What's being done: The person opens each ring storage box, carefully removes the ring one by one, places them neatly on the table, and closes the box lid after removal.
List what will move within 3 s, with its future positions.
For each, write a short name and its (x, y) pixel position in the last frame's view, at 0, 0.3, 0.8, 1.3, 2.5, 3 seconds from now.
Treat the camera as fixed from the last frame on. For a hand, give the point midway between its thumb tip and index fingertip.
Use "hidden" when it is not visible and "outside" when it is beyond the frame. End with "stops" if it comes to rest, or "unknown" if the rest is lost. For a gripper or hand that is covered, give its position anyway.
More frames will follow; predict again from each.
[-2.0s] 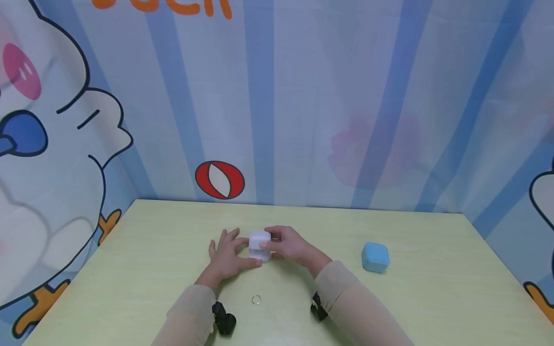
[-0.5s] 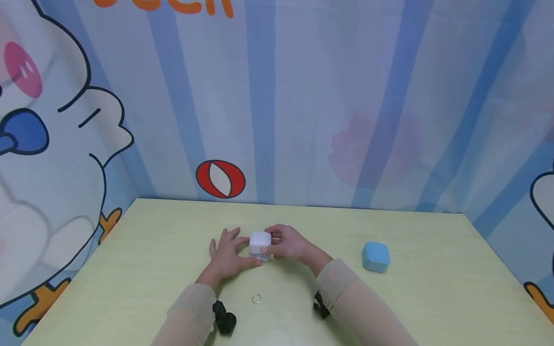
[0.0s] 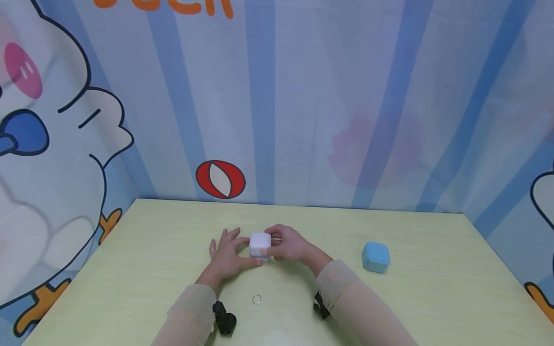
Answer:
right hand: (264, 236) (264, 237) (263, 238) (264, 239) (268, 238) (283, 237)

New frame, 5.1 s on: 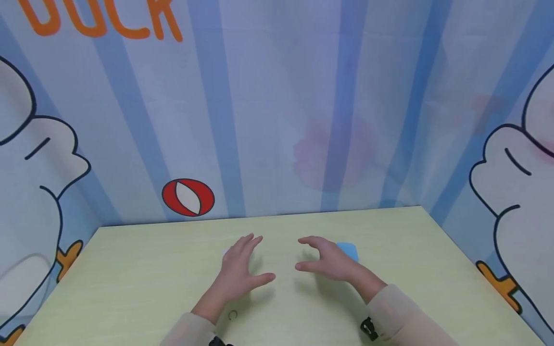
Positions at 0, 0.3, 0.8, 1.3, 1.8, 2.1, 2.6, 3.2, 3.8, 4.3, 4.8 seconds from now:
left hand: (268, 249) (272, 249) (280, 250) (289, 251) (294, 253) (296, 253) (301, 255) unknown
right hand: (295, 246) (298, 245) (304, 244) (309, 245) (315, 244) (317, 244) (323, 243) (329, 243) (333, 242) (336, 243) unknown

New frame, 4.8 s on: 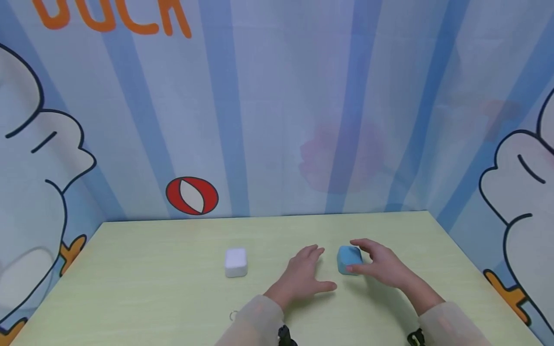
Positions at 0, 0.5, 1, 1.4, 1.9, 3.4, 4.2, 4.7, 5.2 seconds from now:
left hand: (325, 258) (330, 257) (333, 257) (335, 256) stops

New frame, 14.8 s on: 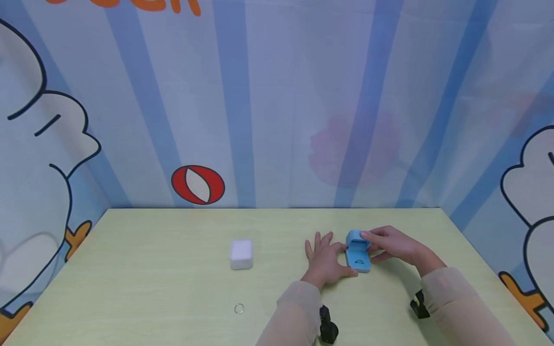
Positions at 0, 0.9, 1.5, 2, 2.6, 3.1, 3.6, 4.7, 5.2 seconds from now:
right hand: (353, 231) (352, 229) (352, 228) (356, 229) (359, 231) (360, 235) (359, 240) (353, 252) (352, 255)

